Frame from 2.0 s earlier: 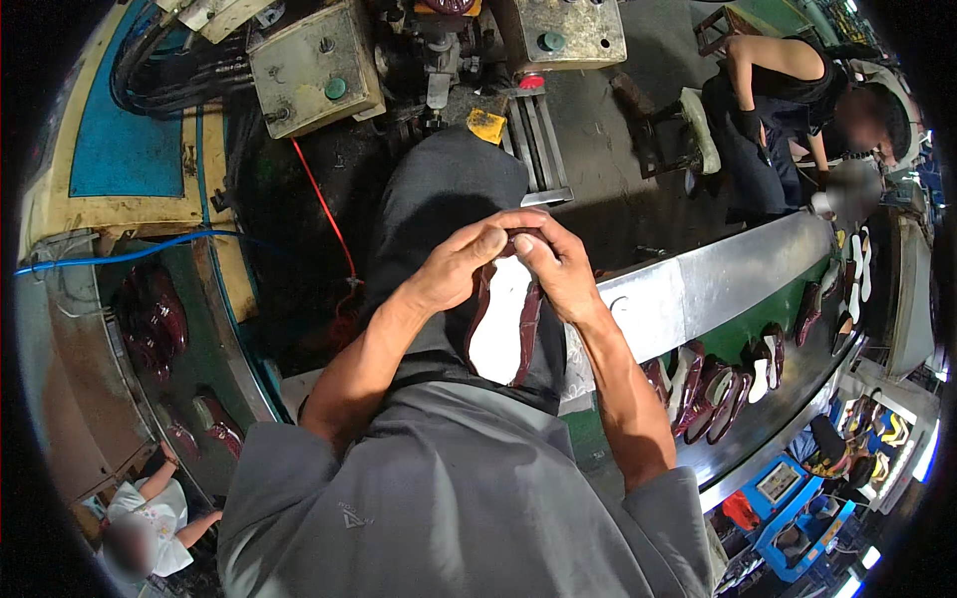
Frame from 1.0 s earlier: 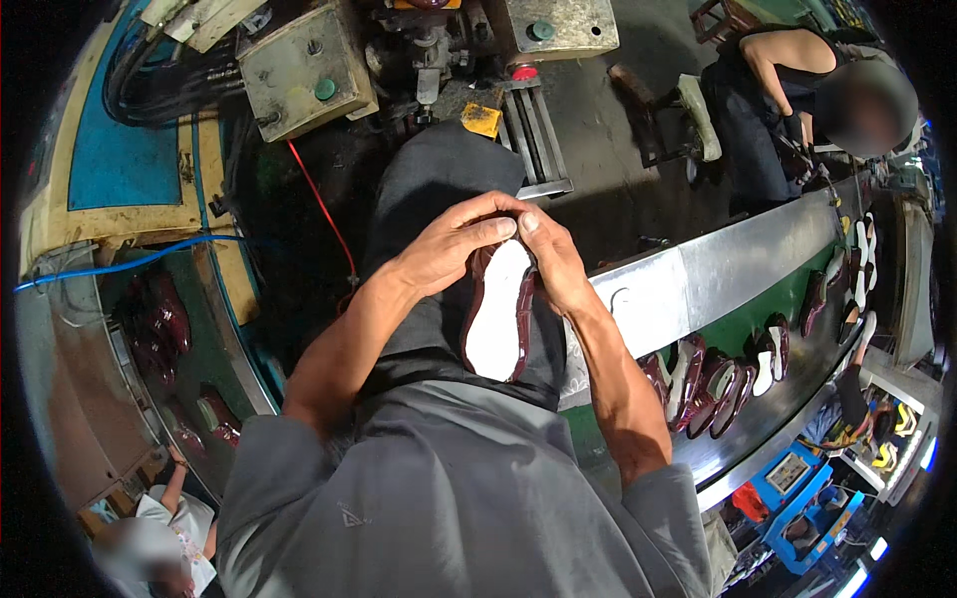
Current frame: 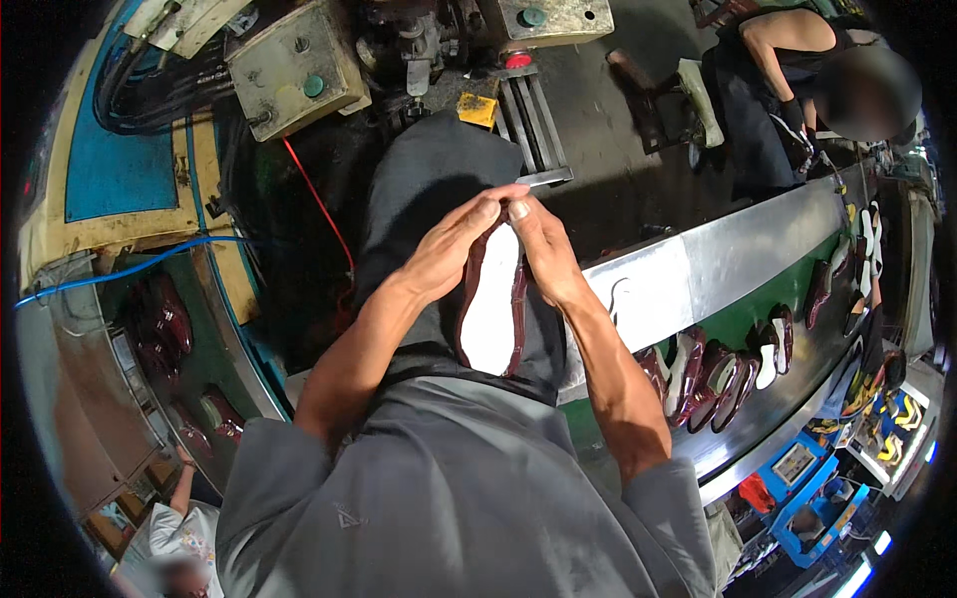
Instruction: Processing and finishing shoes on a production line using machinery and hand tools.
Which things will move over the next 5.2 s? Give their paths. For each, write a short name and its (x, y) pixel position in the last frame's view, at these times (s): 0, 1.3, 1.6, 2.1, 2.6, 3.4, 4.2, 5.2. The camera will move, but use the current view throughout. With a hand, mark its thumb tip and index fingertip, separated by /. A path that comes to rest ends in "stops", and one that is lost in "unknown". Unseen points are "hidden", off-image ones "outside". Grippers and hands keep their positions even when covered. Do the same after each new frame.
burgundy patent shoe with white insole: (492, 296) (496, 297) (498, 292) (499, 292) (499, 294) (496, 285) (484, 255) (543, 39)
left hand: (487, 204)/(521, 191) (517, 225)/(537, 206) (517, 225)/(540, 198) (514, 218)/(536, 198) (514, 221)/(535, 199) (486, 214)/(504, 188) (472, 208)/(467, 172) outside
right hand: (520, 203)/(495, 200) (533, 218)/(505, 201) (536, 218)/(505, 202) (529, 225)/(502, 203) (512, 250)/(501, 205) (509, 237)/(502, 193) (478, 361)/(477, 293) (547, 154)/(515, 79)

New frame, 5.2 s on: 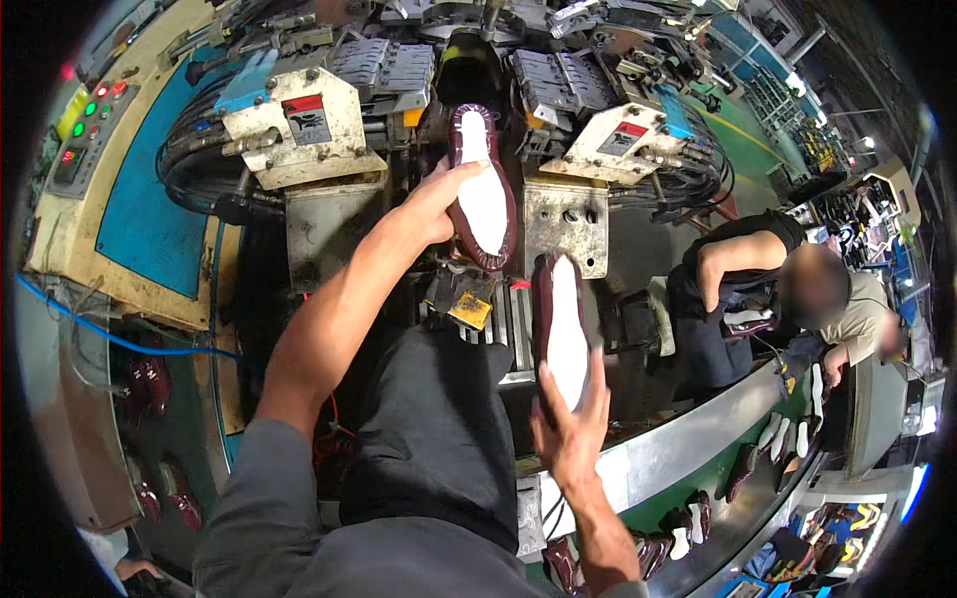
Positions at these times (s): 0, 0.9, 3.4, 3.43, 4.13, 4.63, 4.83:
burgundy patent shoe with white insole: (562, 332) (464, 167) hidden hidden hidden hidden hidden
burgundy patent shoe with white insole: (480, 187) (363, 336) hidden hidden hidden (216, 506) (216, 506)
burgundy patent shoe with white insole: hidden hidden (528, 558) (529, 561) (552, 501) (481, 458) (472, 471)
left hand: (477, 158)/(475, 152) (357, 330)/(392, 308) (468, 407)/(481, 392) (485, 420)/(498, 407) (567, 478)/(587, 464) (452, 468)/(482, 445) (475, 449)/(492, 422)
right hand: (541, 411)/(538, 370) (469, 234)/(457, 193) (513, 577)/(551, 575) (513, 578)/(551, 576) (530, 523)/(558, 505) (468, 494)/(493, 453) (461, 503)/(481, 472)

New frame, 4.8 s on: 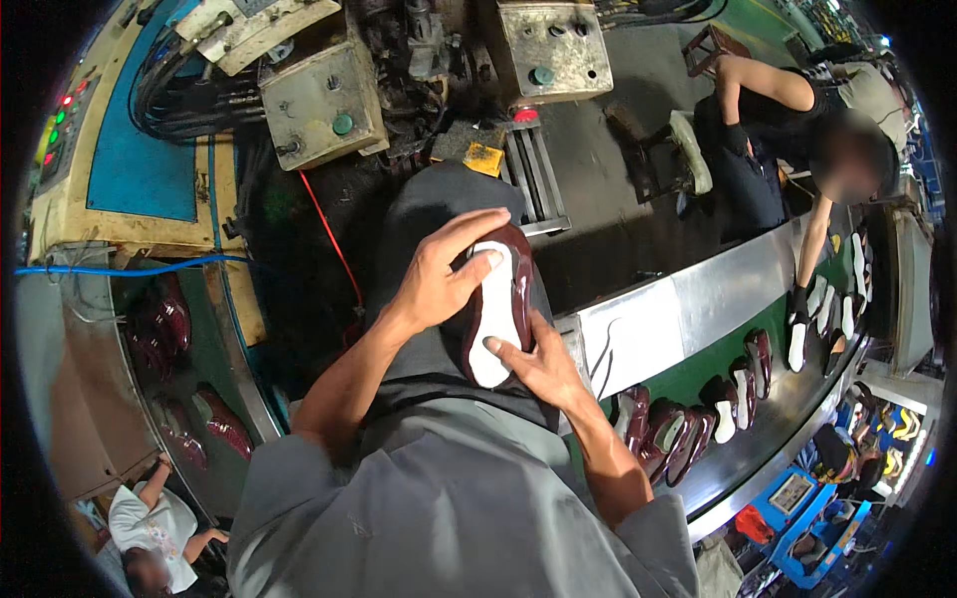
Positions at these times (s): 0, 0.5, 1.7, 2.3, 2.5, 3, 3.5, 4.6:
burgundy patent shoe with white insole: (498, 305) (502, 320) stops
left hand: (488, 259)/(502, 221) (473, 248)/(513, 248) (494, 259)/(514, 237) (491, 265)/(509, 234) (500, 276)/(503, 233) (489, 245)/(516, 237) (501, 267)/(514, 244) (495, 260)/(511, 244)
right hand: (491, 348)/(512, 311) (533, 249)/(508, 222) (505, 256)/(495, 245) (509, 246)/(494, 243) (510, 243)/(493, 241) (504, 239)/(484, 241) (515, 241)/(486, 244) (493, 276)/(493, 240)

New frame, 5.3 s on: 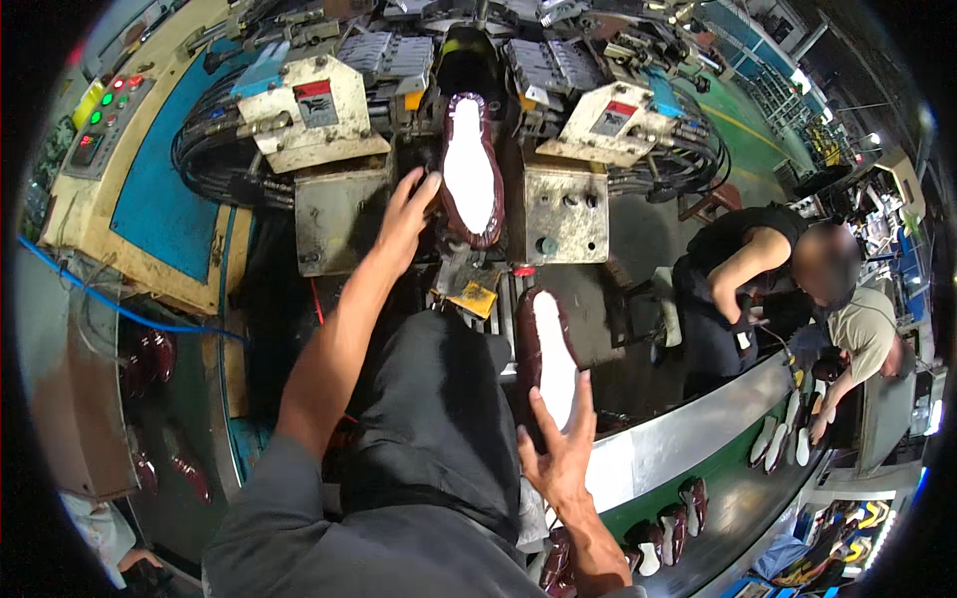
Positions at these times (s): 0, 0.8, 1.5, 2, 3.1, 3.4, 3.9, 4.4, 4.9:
burgundy patent shoe with white insole: (471, 167) (391, 306) (414, 316) (420, 306) (212, 484) (204, 484) hidden hidden hidden
burgundy patent shoe with white insole: (549, 363) (451, 144) (446, 90) (449, 73) hidden hidden hidden hidden hidden
left hand: (429, 183)/(428, 179) (333, 270)/(387, 263) (368, 259)/(423, 273) (380, 258)/(423, 265) (242, 486)/(212, 480) (256, 491)/(215, 476) (207, 477)/(200, 470) (260, 384)/(261, 374) (442, 373)/(451, 364)
right hand: (521, 433)/(529, 393) (451, 219)/(454, 168) (443, 145)/(449, 99) (448, 115)/(454, 74) (419, 336)/(419, 333) (397, 349)/(398, 346) (469, 372)/(469, 370) (553, 595)/outside (511, 558)/(526, 574)

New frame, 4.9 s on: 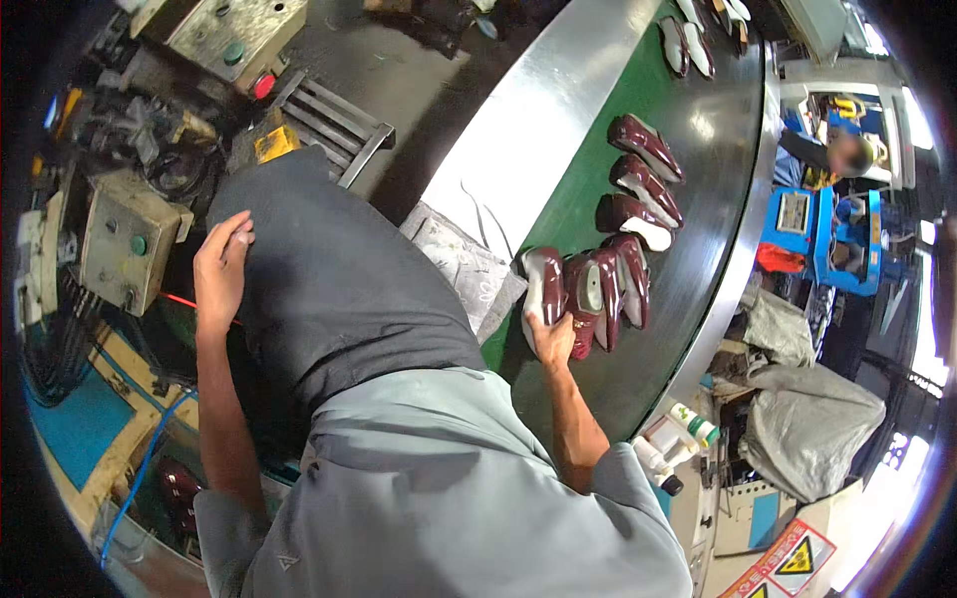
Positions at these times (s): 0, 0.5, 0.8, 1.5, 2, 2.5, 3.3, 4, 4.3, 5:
burgundy patent shoe with white insole: (544, 296) (520, 200) (344, 170) (278, 258) (329, 267) (318, 271) (344, 279) stops
left hand: (241, 234)/(246, 217) (436, 157)/(433, 108) (292, 234)/(267, 176) (268, 298)/(211, 228) (280, 242)/(260, 204) (230, 217)/(277, 193) (264, 225)/(297, 191) (274, 218)/(298, 186) (285, 222)/(297, 200) (286, 218)/(299, 186)
right hand: (528, 314)/(562, 315) (508, 229)/(525, 222) (344, 211)/(369, 134) (305, 275)/(291, 200) (293, 223)/(287, 182) (254, 187)/(246, 210) (288, 217)/(283, 215) (290, 198)/(282, 213) (288, 198)/(274, 216) (302, 214)/(288, 201)

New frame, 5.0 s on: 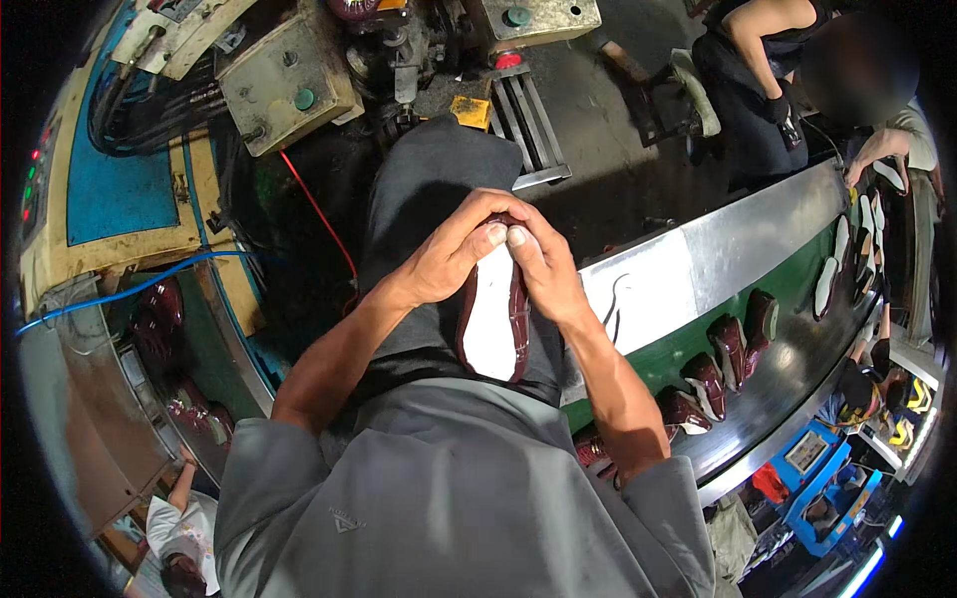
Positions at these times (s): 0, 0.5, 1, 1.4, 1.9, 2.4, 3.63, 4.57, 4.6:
burgundy patent shoe with white insole: (356, 7) (356, 7) (356, 7) (356, 7) (356, 7) outside (348, 116) (274, 353) (273, 373)
burgundy patent shoe with white insole: (493, 303) (493, 298) (498, 296) (495, 290) (488, 193) outside outside outside outside
left hand: (500, 234)/(522, 211) (500, 226)/(517, 193) (471, 220)/(501, 194) (483, 214)/(503, 188) (433, 122)/(448, 109) outside (326, 141)/(307, 98) (286, 365)/(251, 366) (288, 383)/(251, 385)
right hand: (505, 233)/(494, 205) (500, 243)/(492, 203) (519, 243)/(502, 201) (503, 239)/(503, 191) (508, 294)/(473, 244) (417, 27)/outside outside (465, 61)/(437, 37) (477, 88)/(454, 64)

